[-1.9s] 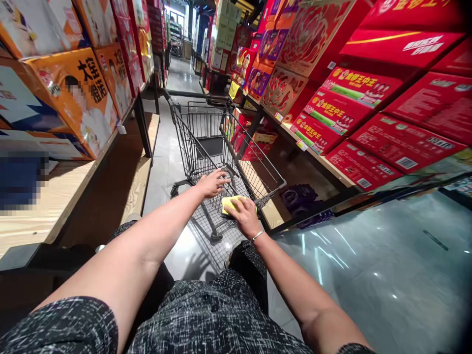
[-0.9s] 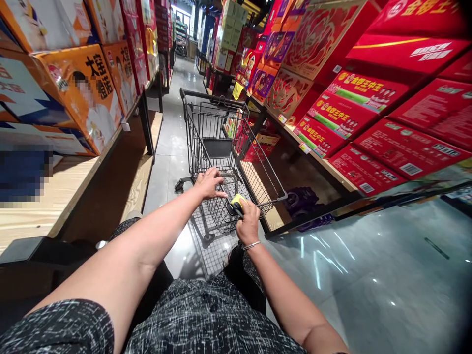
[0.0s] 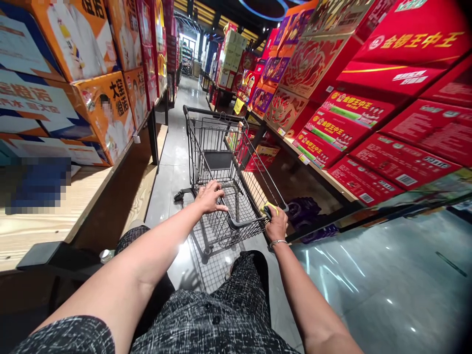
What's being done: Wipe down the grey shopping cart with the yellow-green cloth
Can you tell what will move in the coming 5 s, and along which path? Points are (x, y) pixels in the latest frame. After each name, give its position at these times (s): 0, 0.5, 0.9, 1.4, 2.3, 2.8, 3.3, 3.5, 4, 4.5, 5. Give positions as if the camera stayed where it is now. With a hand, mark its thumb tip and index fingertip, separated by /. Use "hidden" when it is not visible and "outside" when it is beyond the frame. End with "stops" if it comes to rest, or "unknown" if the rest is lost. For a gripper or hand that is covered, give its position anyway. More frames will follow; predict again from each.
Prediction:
grey wire shopping cart: (227, 175) (227, 176) (227, 177) (227, 176) (225, 179) (224, 176) (222, 176) (221, 174) (220, 177) (216, 176) (215, 176)
yellow-green cloth: (270, 209) (234, 217) (218, 225) (211, 235) (212, 229) (210, 239) (209, 228) (212, 242) (227, 221) (212, 246) (226, 209)
left hand: (227, 211)/(223, 199) (220, 213)/(216, 200) (216, 211)/(213, 198) (212, 208)/(211, 196) (208, 206)/(210, 204) (205, 216)/(195, 214) (196, 211)/(189, 209) (195, 211)/(188, 209) (189, 207)/(183, 205) (199, 217)/(204, 208) (198, 207)/(198, 205)
right hand: (272, 222)/(267, 207) (245, 233)/(237, 215) (215, 245)/(206, 238) (208, 252)/(198, 249) (216, 239)/(206, 236) (208, 251)/(201, 250) (211, 237)/(202, 233) (208, 253)/(203, 252) (231, 229)/(222, 222) (213, 252)/(208, 253) (234, 221)/(224, 210)

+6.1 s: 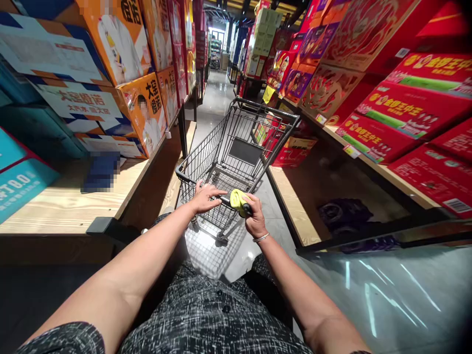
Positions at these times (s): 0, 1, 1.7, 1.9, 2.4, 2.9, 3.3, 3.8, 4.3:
grey wire shopping cart: (230, 165) (224, 158) (228, 158) (229, 156) (229, 162) (229, 165) (238, 170) (249, 178) (257, 183)
yellow-green cloth: (239, 202) (216, 217) (225, 201) (224, 196) (221, 182) (248, 171) (247, 178) (223, 209) (234, 212)
left hand: (221, 200)/(226, 196) (214, 190)/(207, 189) (221, 188)/(219, 192) (223, 190)/(219, 193) (223, 194)/(220, 196) (216, 202)/(214, 203) (208, 200)/(214, 198) (208, 200)/(218, 193) (209, 190)/(207, 192)
right hand: (244, 208)/(241, 197) (218, 222)/(214, 223) (225, 209)/(227, 198) unknown

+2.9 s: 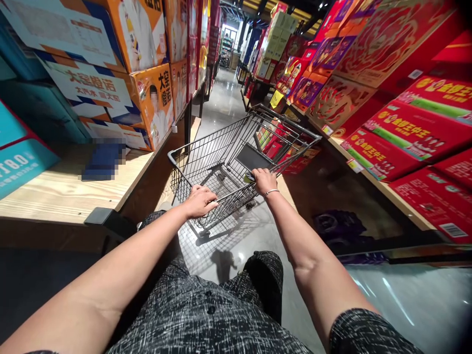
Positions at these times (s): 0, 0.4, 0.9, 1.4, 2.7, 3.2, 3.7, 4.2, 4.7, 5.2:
grey wire shopping cart: (236, 167) (244, 173) (254, 182) (261, 188) (258, 192) (255, 190) (251, 190) (252, 189) stops
yellow-green cloth: (253, 175) (251, 182) (224, 210) (235, 214) (273, 204) (239, 229) (304, 211) (241, 192) (283, 201) (285, 204)
left hand: (219, 203)/(217, 204) (211, 200)/(217, 199) (211, 201)/(221, 194) (213, 190)/(210, 192) (227, 190)/(233, 183) (233, 190)/(230, 192) (224, 190)/(222, 188) (223, 190)/(224, 187) (249, 207)/(257, 191) (236, 204)/(247, 188)
right hand: (258, 179)/(253, 177) (262, 190)/(254, 179) (226, 218)/(216, 214) (238, 219)/(230, 215) (274, 212)/(267, 204) (240, 233)/(235, 233) (305, 220)/(301, 207) (247, 201)/(238, 190) (292, 216)/(288, 198) (297, 214)/(284, 201)

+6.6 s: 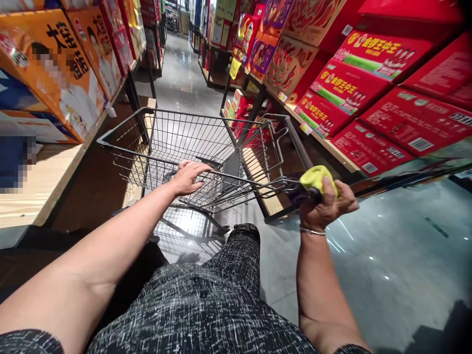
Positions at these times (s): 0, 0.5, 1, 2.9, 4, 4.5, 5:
grey wire shopping cart: (206, 163) (203, 161) (201, 161) (208, 154) (216, 153) (220, 154) (224, 154)
yellow-green cloth: (317, 181) (244, 182) (286, 168) (259, 137) (247, 163) (231, 181) (277, 163)
left hand: (203, 182)/(212, 171) (193, 175)/(198, 167) (201, 178)/(198, 167) (212, 163)/(219, 171) (198, 151)/(208, 151) (197, 151)/(205, 152) (217, 165)/(221, 162)
right hand: (316, 189)/(323, 178) (250, 193)/(240, 178) (302, 183)/(292, 162) (257, 141)/(250, 131) (255, 168)/(243, 158) (250, 187)/(228, 185) (282, 180)/(275, 160)

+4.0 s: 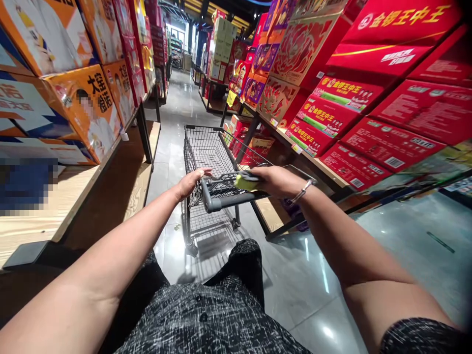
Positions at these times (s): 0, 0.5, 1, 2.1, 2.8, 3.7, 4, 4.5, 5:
grey wire shopping cart: (220, 172) (223, 173) (228, 174) (221, 172) (213, 169) (208, 169) (207, 164) (198, 162) (205, 162)
yellow-green cloth: (247, 181) (234, 196) (273, 181) (260, 183) (260, 189) (253, 173) (223, 181) (222, 168) (206, 170)
left hand: (205, 171)/(212, 170) (204, 171)/(210, 171) (223, 183)/(225, 180) (196, 179)/(201, 170) (194, 173)/(196, 157) (235, 178)/(227, 176) (220, 169)/(218, 174) (201, 168)/(202, 173) (170, 164)/(180, 163)
right hand: (254, 185)/(244, 176) (251, 201)/(232, 200) (279, 195)/(272, 178) (265, 194)/(254, 183) (269, 197)/(255, 187) (244, 184)/(255, 168) (228, 194)/(230, 176) (225, 173)/(220, 163) (210, 182)/(202, 166)

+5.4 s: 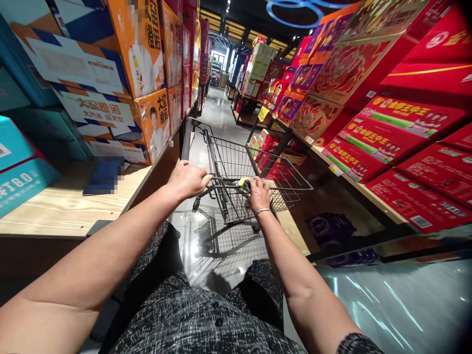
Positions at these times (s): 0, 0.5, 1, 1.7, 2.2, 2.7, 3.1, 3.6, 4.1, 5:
grey wire shopping cart: (242, 175) (239, 178) (241, 180) (242, 198) (232, 197) (233, 193) (235, 192) (238, 191) (235, 193) (243, 195)
yellow-green cloth: (244, 184) (245, 184) (228, 176) (223, 177) (216, 145) (216, 198) (232, 147) (232, 195) (255, 160) (205, 210)
left hand: (213, 176)/(202, 182) (213, 176)/(206, 174) (202, 157)/(186, 143) (194, 154)/(184, 132) (203, 161)/(201, 142) (203, 163)/(205, 147) (200, 164)/(207, 148) (200, 164)/(208, 152) (207, 163)/(210, 157) (209, 163)/(211, 163)
right hand: (253, 194)/(247, 179) (254, 190)/(246, 182) (236, 186)/(232, 179) (225, 185)/(222, 177) (216, 151)/(212, 142) (218, 199)/(214, 200) (232, 153)/(231, 146) (236, 194)/(233, 194) (247, 162)/(244, 163) (205, 223)/(201, 209)

